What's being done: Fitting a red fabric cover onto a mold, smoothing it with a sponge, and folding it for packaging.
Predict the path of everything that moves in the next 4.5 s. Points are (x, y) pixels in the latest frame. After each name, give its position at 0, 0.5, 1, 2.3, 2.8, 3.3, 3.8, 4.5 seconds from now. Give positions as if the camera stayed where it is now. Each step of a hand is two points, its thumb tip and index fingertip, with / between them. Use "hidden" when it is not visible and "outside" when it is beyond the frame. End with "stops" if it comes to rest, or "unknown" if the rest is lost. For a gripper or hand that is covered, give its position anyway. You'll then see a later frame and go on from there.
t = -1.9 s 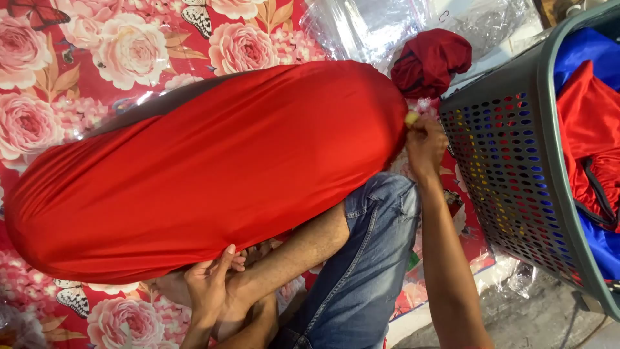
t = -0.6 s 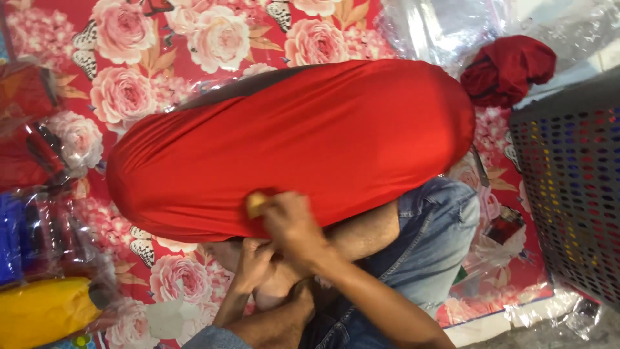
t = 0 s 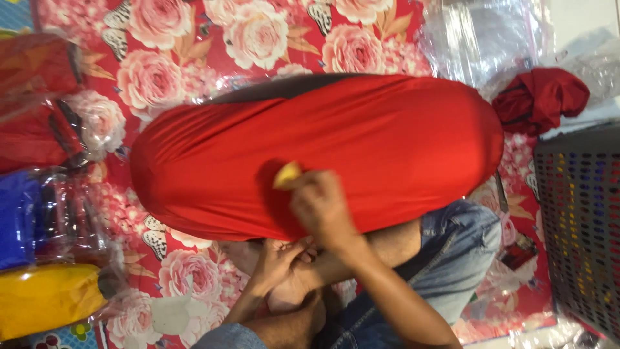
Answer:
small yellow sponge: (287, 175) (438, 93) (355, 88) (419, 79) (414, 82) (258, 97) (269, 89) (285, 76)
left hand: (309, 240)/(313, 246) (307, 236)/(313, 241) (295, 252)/(303, 243) (312, 75)/(305, 95) (302, 66)/(288, 79) (298, 61)/(292, 71) (304, 67)/(298, 80) (183, 109)/(185, 110)
right hand: (297, 194)/(297, 190) (439, 108)/(437, 95) (363, 99)/(355, 98) (425, 95)/(423, 86) (422, 99)/(419, 88) (273, 109)/(263, 105) (427, 81)/(427, 78) (309, 90)/(293, 86)

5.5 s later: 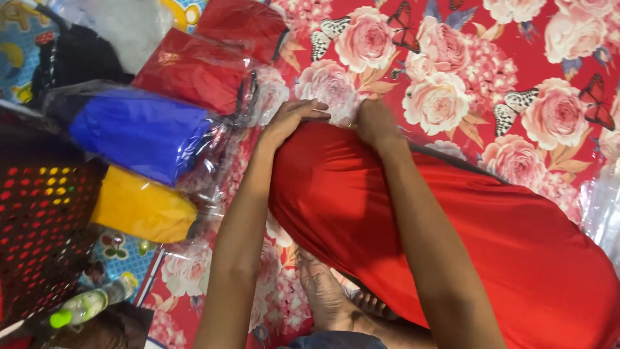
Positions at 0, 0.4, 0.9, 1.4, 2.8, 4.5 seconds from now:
red fabric seat cover with black trim: (436, 233) (425, 238) (437, 242) (433, 240) (490, 276) (494, 277)
small yellow sponge: (363, 134) (330, 123) hidden hidden (393, 299) outside
left hand: (319, 102)/(327, 106) (264, 197)/(264, 185) (265, 209)/(266, 208) (269, 206)/(266, 208) (266, 200)/(266, 194) (367, 281)/(366, 284)
right hand: (358, 127)/(365, 119) (336, 126)/(336, 122) (262, 228)/(259, 231) (259, 222)/(259, 223) (396, 306)/(394, 306) outside

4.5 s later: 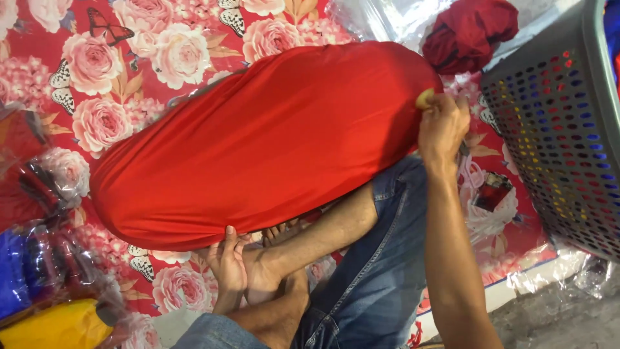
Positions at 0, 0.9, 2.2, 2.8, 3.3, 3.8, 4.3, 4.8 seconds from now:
red fabric seat cover with black trim: (271, 145) (238, 152) (250, 147) (252, 149) (253, 146) (248, 150) (254, 146) (267, 146)
small yellow sponge: (425, 99) (265, 62) (351, 118) (393, 125) (442, 75) (372, 41) (445, 69) (461, 120)
right hand: (428, 114)/(421, 103) (281, 85)/(268, 80) (370, 127)/(360, 121) (408, 137)/(402, 129) (446, 83)/(454, 75) (392, 39)/(379, 39) (448, 73)/(452, 72) (462, 120)/(466, 118)

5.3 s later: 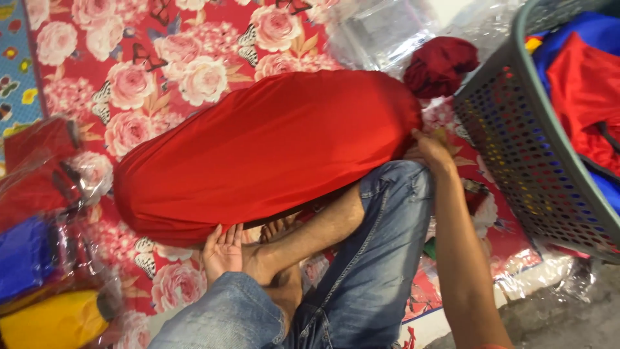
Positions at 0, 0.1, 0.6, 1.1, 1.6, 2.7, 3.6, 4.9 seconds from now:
red fabric seat cover with black trim: (271, 150) (268, 154) (262, 154) (261, 154) (266, 152) (222, 174) (222, 148) (230, 177)
left hand: (220, 226)/(219, 223) (221, 230)/(220, 223) (223, 229)/(222, 225) (225, 230)/(225, 224) (222, 230)/(221, 230) (97, 215)/(107, 216) (41, 207)/outside unknown
right hand: (413, 128)/(412, 144) (412, 130)/(406, 145) (409, 146)/(408, 145) (418, 136)/(418, 138) (417, 88)/(410, 94) (333, 117)/(333, 117) (416, 76)/(413, 67) (425, 82)/(445, 86)

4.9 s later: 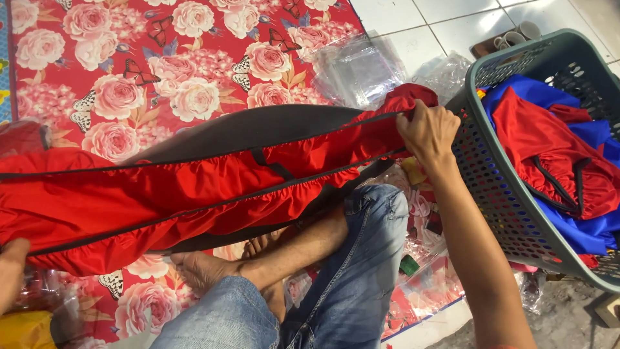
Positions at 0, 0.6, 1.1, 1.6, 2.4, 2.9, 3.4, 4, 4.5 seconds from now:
red fabric seat cover with black trim: (223, 189) (225, 188) (201, 206) (204, 199) (247, 182) (247, 157) (225, 123) (228, 146) (209, 63)
right hand: (403, 116)/(418, 120) (405, 118)/(411, 114) (388, 151)/(384, 140) (395, 128)/(395, 124) (437, 104)/(434, 98) (450, 99)/(423, 90) (434, 93)/(407, 81) (429, 61)/(427, 68) unknown

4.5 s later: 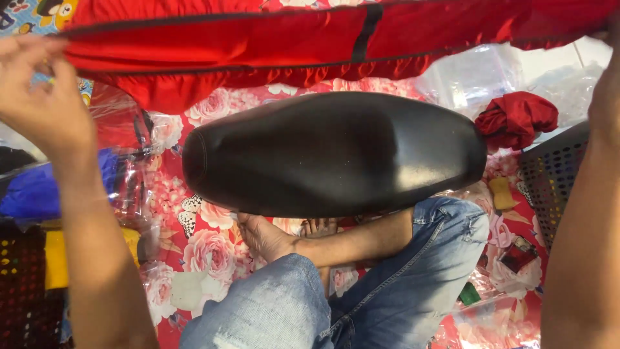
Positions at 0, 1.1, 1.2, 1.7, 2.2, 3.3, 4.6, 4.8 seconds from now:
red fabric seat cover with black trim: (320, 41) (334, 127) (335, 128) (335, 128) (332, 125) (322, 126) (317, 119) (322, 121)
left hand: (56, 57)/(70, 45) (175, 175)/(167, 173) (181, 178)/(174, 175) (181, 180)/(172, 178) (183, 181)/(175, 178) (179, 188)/(177, 183) (188, 148)/(187, 160) (185, 152)/(184, 164)

